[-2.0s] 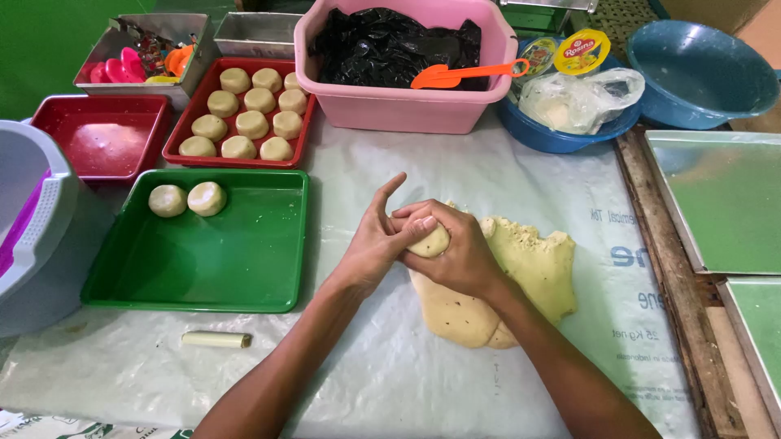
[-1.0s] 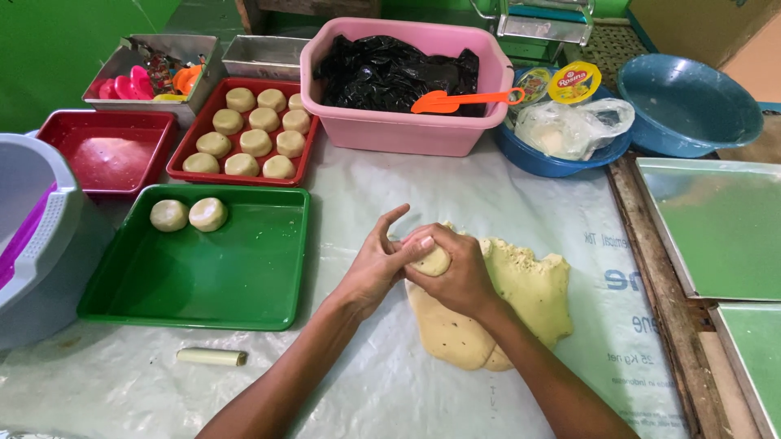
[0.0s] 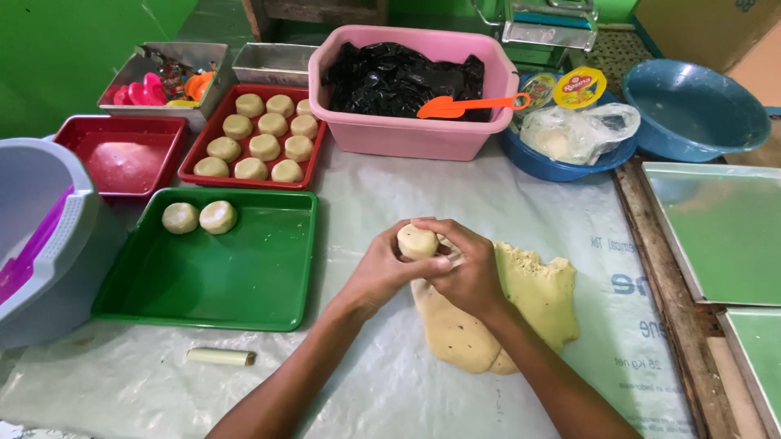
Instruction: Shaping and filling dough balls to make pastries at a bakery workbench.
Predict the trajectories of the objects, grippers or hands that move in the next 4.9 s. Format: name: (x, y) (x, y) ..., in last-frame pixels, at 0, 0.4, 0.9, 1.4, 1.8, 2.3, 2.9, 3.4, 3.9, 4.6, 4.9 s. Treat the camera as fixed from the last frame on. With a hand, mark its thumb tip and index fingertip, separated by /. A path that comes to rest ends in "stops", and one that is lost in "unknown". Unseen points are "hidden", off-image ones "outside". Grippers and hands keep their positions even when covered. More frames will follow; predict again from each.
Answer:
round flattened dough ball: (417, 241) (417, 241) (415, 244) (408, 250) (417, 244) (425, 236) (437, 250) (442, 245) (441, 246) (424, 234) (421, 233)
left hand: (447, 271)/(434, 222) (452, 259)/(440, 247) (449, 261)/(438, 244) (442, 263)/(428, 255) (449, 263)/(438, 235) (425, 216)/(429, 228) (444, 246)/(444, 243) (448, 245)/(448, 241) (450, 263)/(444, 246) (444, 242)/(431, 216) (436, 236)/(416, 203)
right hand: (413, 258)/(413, 224) (417, 249)/(409, 224) (424, 250)/(409, 217) (409, 258)/(391, 236) (404, 255)/(405, 224) (408, 263)/(410, 206) (408, 265)/(409, 226) (413, 250)/(422, 211) (419, 247)/(418, 230) (418, 246)/(416, 209) (415, 253)/(414, 208)

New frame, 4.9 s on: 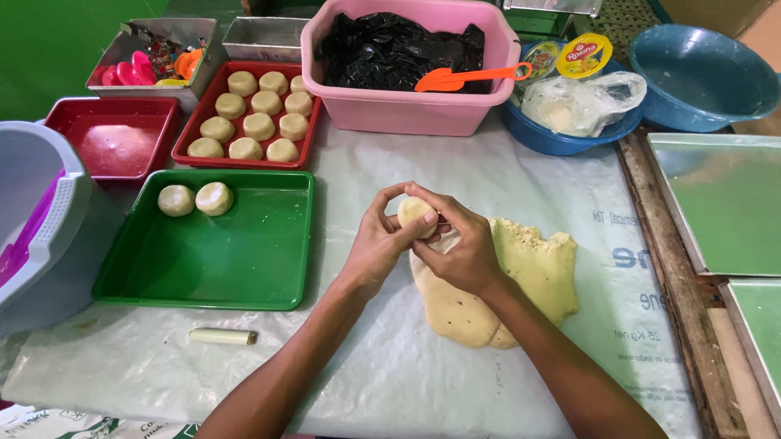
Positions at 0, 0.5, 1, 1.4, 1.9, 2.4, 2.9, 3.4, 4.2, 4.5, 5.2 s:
round flattened dough ball: (417, 216) (429, 230) (434, 233) (430, 219) (424, 220) (422, 223) (426, 215) (433, 217) (412, 223) (419, 214) (418, 228)
left hand: (433, 218)/(412, 185) (444, 231)/(421, 186) (444, 235)/(421, 186) (437, 225)/(413, 183) (436, 224)/(417, 180) (434, 221)/(414, 184) (416, 200)/(413, 179) (441, 227)/(420, 185) (424, 229)/(404, 177) (436, 228)/(410, 181) (431, 234)/(404, 184)
right hand: (411, 236)/(409, 189) (406, 240)/(408, 208) (407, 239)/(410, 218) (408, 243)/(409, 200) (410, 243)/(406, 202) (408, 237)/(406, 197) (411, 238)/(414, 187) (409, 229)/(431, 193) (421, 239)/(399, 209) (417, 233)/(413, 197) (424, 238)/(407, 210)

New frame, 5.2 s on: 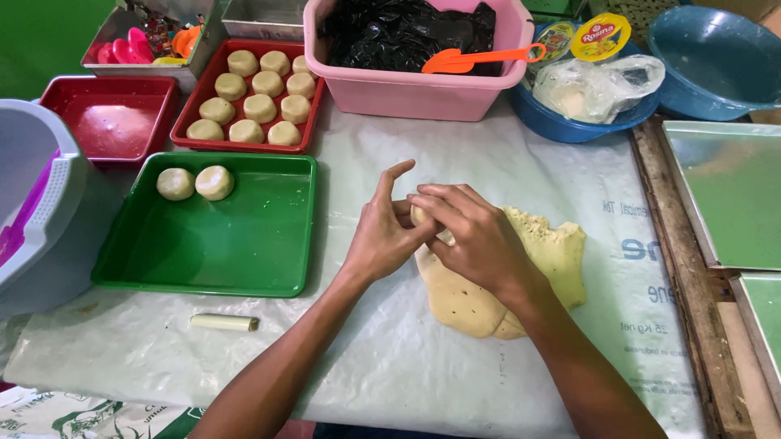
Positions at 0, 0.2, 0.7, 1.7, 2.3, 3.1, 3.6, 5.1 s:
round flattened dough ball: (422, 216) (425, 211) (423, 215) (248, 142) (244, 186) (247, 182) (252, 176) (252, 176)
left hand: (435, 223)/(408, 170) (441, 223)/(412, 172) (440, 230)/(414, 172) (408, 231)/(391, 187) (394, 235)/(389, 240) (346, 310)/(346, 310) (353, 305)/(354, 305) (435, 226)/(441, 211)
right hand: (428, 226)/(411, 198) (432, 220)/(420, 194) (433, 224)/(417, 198) (243, 179)/(219, 133) (240, 205)/(231, 171) (249, 198)/(247, 170) (272, 189)/(227, 169) (498, 155)/(489, 138)

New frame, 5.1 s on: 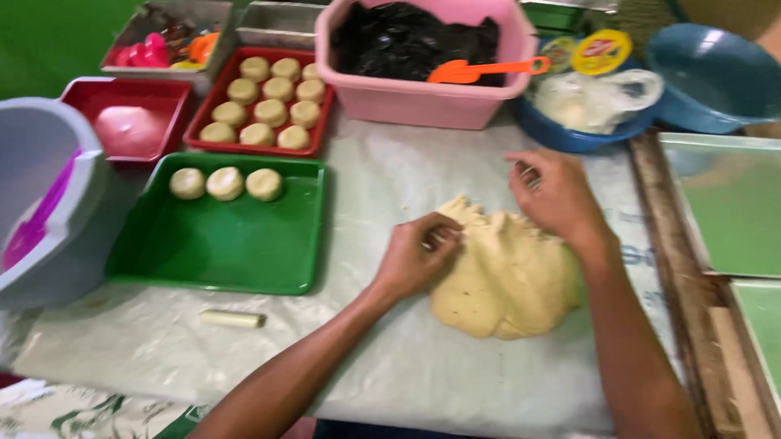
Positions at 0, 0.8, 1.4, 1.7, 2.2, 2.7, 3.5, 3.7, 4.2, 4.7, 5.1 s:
small lump of pale dough: hidden hidden hidden hidden (481, 208) (525, 201) (467, 218) (429, 238) (431, 233) (405, 217) (408, 221)
left hand: (454, 244)/(459, 230) (453, 240)/(439, 200) (454, 240)/(449, 196) (463, 244)/(457, 192) (469, 244)/(471, 217) (467, 247)/(472, 221) (429, 201)/(439, 191) (392, 197)/(442, 184) (443, 211)/(447, 200) (428, 192)/(437, 209) (435, 199)/(435, 220)
right hand: (516, 177)/(506, 161) (449, 208)/(456, 193) (460, 207)/(467, 213) (464, 205)/(474, 216) (489, 181)/(494, 217) (545, 167)/(524, 196) (512, 200)/(482, 190) (471, 230)/(441, 212) (425, 254)/(427, 233) (494, 231)/(487, 217) (514, 244)/(502, 223)

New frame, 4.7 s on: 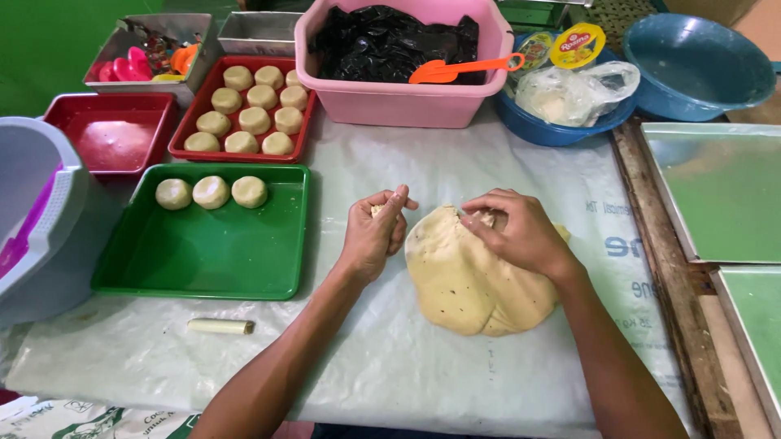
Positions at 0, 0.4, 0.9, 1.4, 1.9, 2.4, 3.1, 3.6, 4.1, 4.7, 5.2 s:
small lump of pale dough: (379, 213) (384, 217) (390, 221) (386, 218) (408, 227) (386, 222) (394, 237) (380, 229) (398, 237) (424, 247) hidden
left hand: (401, 187)/(412, 204) (409, 194)/(412, 215) (415, 203)/(411, 231) (408, 194)/(408, 226) (429, 211)/(437, 207) (412, 199)/(403, 235) (412, 196)/(397, 245) (370, 183)/(384, 222) (338, 182)/(426, 180) (356, 184)/(422, 175) (417, 193)/(430, 189)
right hand: (471, 225)/(464, 210) (491, 237)/(479, 216) (484, 223)/(479, 217) (483, 200)/(484, 185) (420, 239)/(419, 222) (434, 226)/(434, 211) (442, 224)/(437, 227) (431, 224)/(426, 220) (374, 218)/(369, 207) (433, 192)/(422, 244) (358, 256)/(398, 178)

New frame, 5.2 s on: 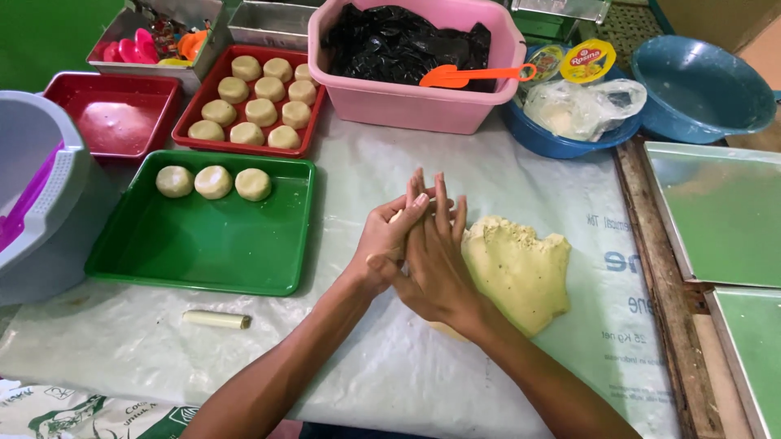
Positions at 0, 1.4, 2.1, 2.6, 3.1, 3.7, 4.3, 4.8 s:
small lump of pale dough: hidden hidden (456, 255) (466, 250) (410, 235) (420, 231) (435, 230) (448, 230)
left hand: (428, 198)/(440, 195) (392, 202)/(478, 223) (419, 227)/(455, 163) (458, 279)/(447, 154) (376, 189)/(345, 127) (391, 197)/(377, 129) (448, 217)/(418, 149) (473, 237)/(434, 158)
right hand: (367, 258)/(410, 182) (432, 204)/(445, 229) (475, 226)/(456, 158) (501, 225)/(481, 150) (438, 237)/(411, 188) (437, 224)/(426, 185) (448, 217)/(413, 201) (468, 225)/(468, 152)

